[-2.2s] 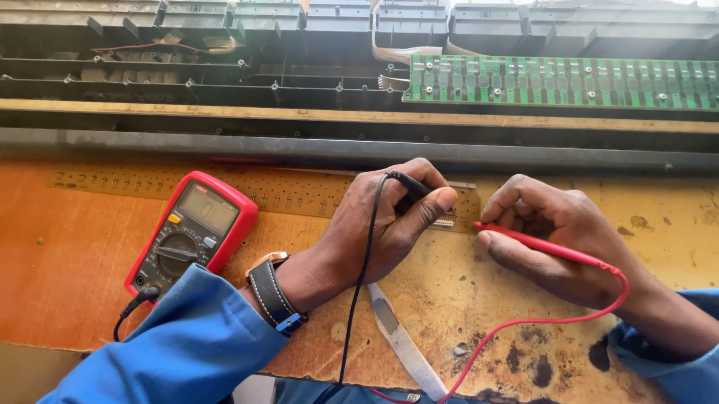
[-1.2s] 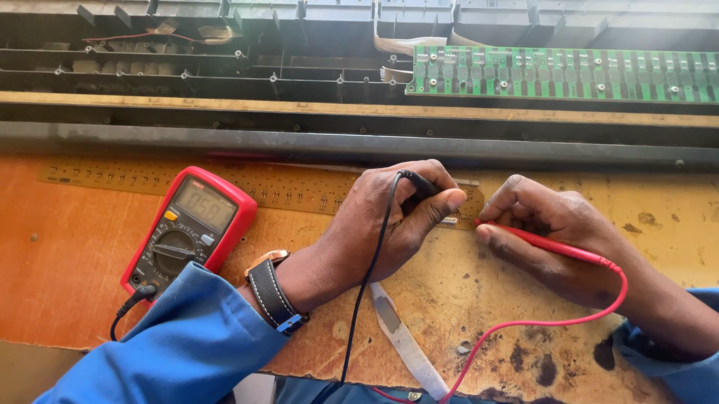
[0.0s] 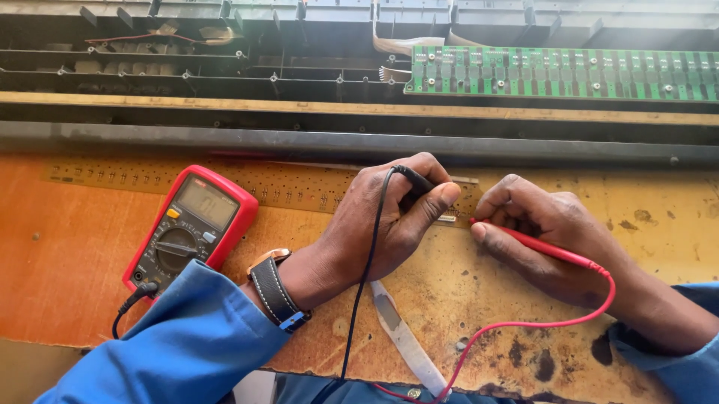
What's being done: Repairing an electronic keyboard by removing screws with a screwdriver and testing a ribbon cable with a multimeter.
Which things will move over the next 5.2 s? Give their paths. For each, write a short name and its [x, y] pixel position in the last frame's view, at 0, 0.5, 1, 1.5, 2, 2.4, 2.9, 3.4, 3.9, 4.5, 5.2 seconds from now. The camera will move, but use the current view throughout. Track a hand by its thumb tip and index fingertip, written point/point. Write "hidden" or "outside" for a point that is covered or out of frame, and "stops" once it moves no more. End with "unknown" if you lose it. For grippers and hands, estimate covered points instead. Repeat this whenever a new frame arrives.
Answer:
red multimeter probe: [535, 244] [534, 245] [535, 245] [531, 246] [533, 247] [535, 246] [532, 246] [534, 242] [536, 236] [531, 212] [530, 213]
right hand: [476, 232]/[484, 228] [476, 233]/[480, 227] [475, 233]/[483, 227] [474, 234]/[481, 228] [473, 235]/[480, 227] [475, 233]/[483, 227] [471, 236]/[481, 227] [471, 232]/[481, 227] [466, 241]/[474, 225] [480, 226]/[470, 211] [479, 226]/[469, 208]

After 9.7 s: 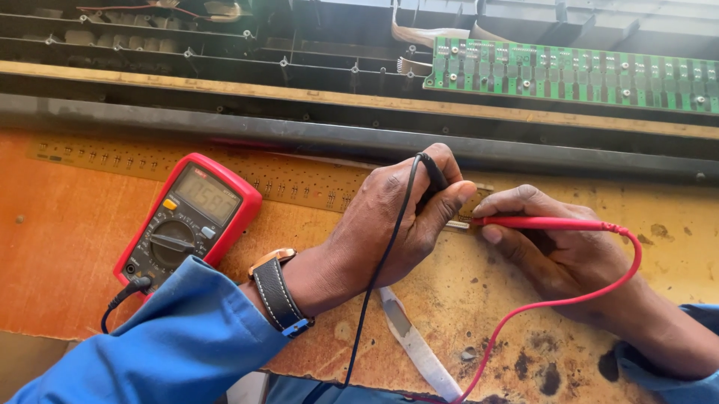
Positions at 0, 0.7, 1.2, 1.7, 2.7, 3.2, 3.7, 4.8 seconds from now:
black multimeter probe: [436, 176] [437, 175] [430, 173] [429, 173] [430, 172] [427, 171] [373, 209] [378, 198]
red multimeter probe: [545, 223] [542, 223] [546, 224] [540, 228] [538, 228] [536, 224] [517, 217] [501, 219]
left hand: [469, 187]/[449, 198] [471, 188]/[448, 198] [462, 181]/[444, 192] [460, 182]/[444, 192] [461, 181]/[442, 191] [459, 181]/[442, 193] [414, 210]/[409, 224] [415, 198]/[407, 213]
right hand: [489, 232]/[478, 216] [488, 232]/[477, 213] [491, 230]/[482, 210] [484, 235]/[474, 216] [483, 235]/[472, 216] [480, 234]/[472, 214] [458, 228]/[452, 213] [448, 230]/[441, 214]

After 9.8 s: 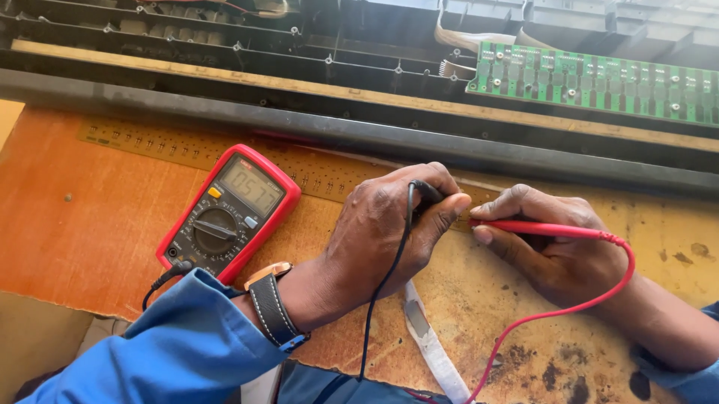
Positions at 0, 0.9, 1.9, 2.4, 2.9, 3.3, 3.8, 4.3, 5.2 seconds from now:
black multimeter probe: [428, 191] [414, 182] [424, 189] [426, 185] [421, 181] stops
red multimeter probe: [540, 229] [542, 249] [533, 240] [530, 239] [532, 242] [530, 247] [530, 247] [528, 246] [522, 256]
left hand: [466, 199]/[448, 213] [455, 190]/[437, 208] [459, 194]/[438, 214] [459, 191]/[439, 211] [456, 190]/[436, 210] [448, 189]/[435, 204] stops
right hand: [480, 237]/[480, 224] [485, 242]/[475, 228] [475, 240]/[468, 221] [474, 240]/[469, 221] [476, 239]/[470, 220] [472, 243]/[466, 225] [471, 243]/[466, 223] [475, 244]/[467, 222] [468, 247]/[459, 226]

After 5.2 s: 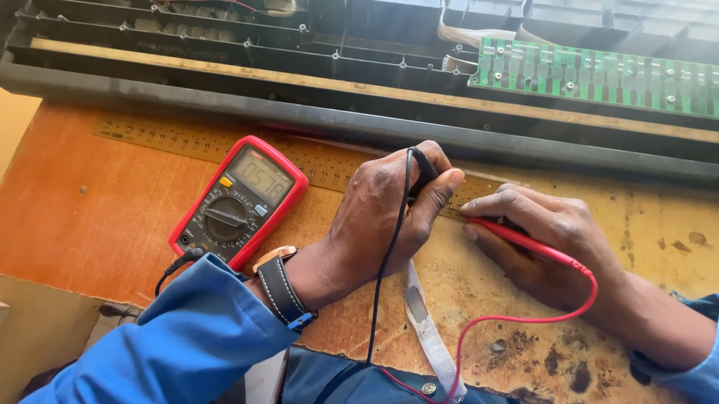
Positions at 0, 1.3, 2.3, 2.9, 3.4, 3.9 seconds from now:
right hand: [472, 234]/[463, 214] [469, 228]/[468, 212] [470, 225]/[469, 212] [466, 228]/[467, 212] [465, 229]/[466, 209] [484, 229]/[484, 210]

